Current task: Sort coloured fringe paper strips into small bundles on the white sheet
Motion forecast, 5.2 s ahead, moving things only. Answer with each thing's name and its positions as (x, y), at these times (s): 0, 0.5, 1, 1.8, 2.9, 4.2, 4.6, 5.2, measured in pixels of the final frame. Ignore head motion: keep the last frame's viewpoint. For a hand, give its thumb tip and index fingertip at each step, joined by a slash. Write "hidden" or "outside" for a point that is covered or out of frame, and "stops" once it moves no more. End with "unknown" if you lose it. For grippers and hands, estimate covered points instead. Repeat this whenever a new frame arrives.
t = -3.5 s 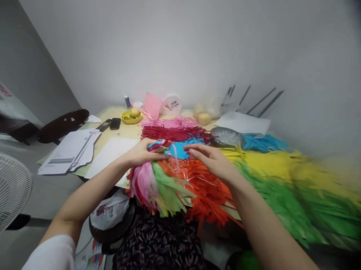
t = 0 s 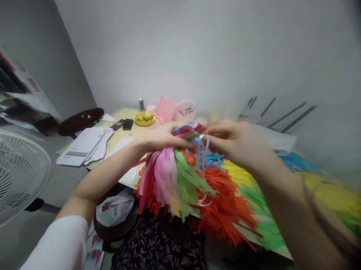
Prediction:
multicoloured fringe paper bundle: (172, 170) (175, 176) (165, 166) (170, 183) (172, 235) (131, 179) (144, 161) (134, 164)
thin white ribbon: (204, 156) (194, 153) (194, 159) (181, 154) (162, 173) (131, 155) (140, 148) hidden
left hand: (196, 146)/(199, 138) (190, 152)/(189, 149) (177, 147)/(173, 146) (177, 158)/(177, 156) (169, 170)/(173, 167) (132, 162)/(135, 160) (146, 151)/(142, 147) (105, 157)/(101, 152)
right hand: (198, 137)/(197, 141) (196, 144)/(188, 141) (196, 164)/(204, 172) (195, 166)/(198, 174) (168, 199)/(165, 186) (141, 175)/(138, 165) unknown

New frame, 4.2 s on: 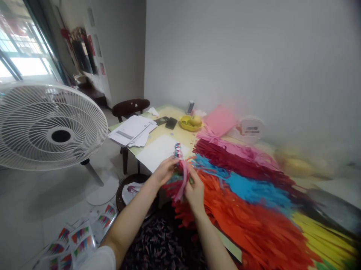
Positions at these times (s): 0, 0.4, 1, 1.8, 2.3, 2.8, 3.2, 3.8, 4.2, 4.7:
multicoloured fringe paper bundle: (180, 175) (189, 163) (178, 161) (196, 157) stops
thin white ribbon: (178, 151) (185, 147) hidden hidden hidden hidden hidden hidden hidden hidden
flat white cardboard envelope: (129, 130) (129, 130) (131, 129) (210, 167) (207, 221) (211, 230) (215, 228) (207, 219) (212, 211) (202, 201)
left hand: (180, 158)/(181, 158) (191, 153)/(185, 147) (148, 143)/(145, 137) (177, 212)/(190, 198) (188, 188)/(186, 183) (202, 206)/(176, 201) (195, 195)/(192, 194) (180, 185)/(174, 197) (183, 192)/(184, 198) (177, 193)/(180, 196)

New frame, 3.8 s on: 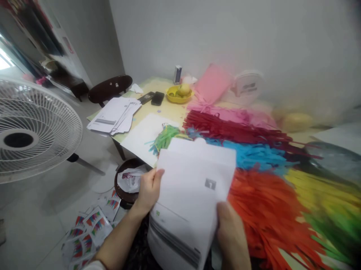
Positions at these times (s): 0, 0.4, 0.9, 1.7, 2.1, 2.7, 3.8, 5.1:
flat white cardboard envelope: (191, 202) (197, 192) (186, 182) (193, 205) (196, 205) (192, 214) (185, 245) (175, 240)
left hand: (162, 170)/(158, 183) (168, 176)/(171, 181) (162, 178)/(167, 179) (176, 174)/(169, 172) (173, 173)/(170, 173) (172, 175)/(165, 176) (166, 180)/(175, 189) (183, 196)/(182, 194)
right hand: (217, 200)/(215, 219) (223, 203)/(223, 222) (216, 198)/(210, 202) (230, 197)/(235, 200) (233, 201)/(237, 206) (229, 202)/(237, 207) (216, 206)/(206, 205) (196, 198)/(196, 200)

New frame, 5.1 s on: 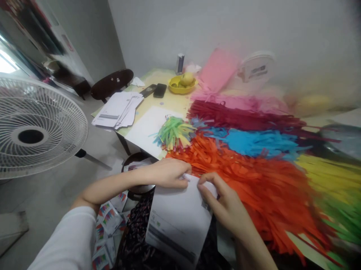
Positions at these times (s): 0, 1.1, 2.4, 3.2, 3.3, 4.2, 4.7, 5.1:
flat white cardboard envelope: (179, 219) (193, 214) (161, 193) (160, 188) (160, 189) (140, 191) (117, 169) (115, 172)
left hand: (187, 182)/(186, 181) (137, 161)/(140, 161) (175, 158)/(175, 163) (170, 157)/(172, 165) (170, 156)/(172, 165) (145, 175)/(147, 177) (142, 161)/(142, 165) (141, 160)/(142, 164)
right hand: (200, 184)/(200, 186) (215, 183)/(217, 184) (184, 181)/(189, 166) (182, 178)/(180, 170) (182, 178)/(178, 170) (152, 180)/(158, 193) (151, 150)/(149, 149) (152, 150)/(148, 149)

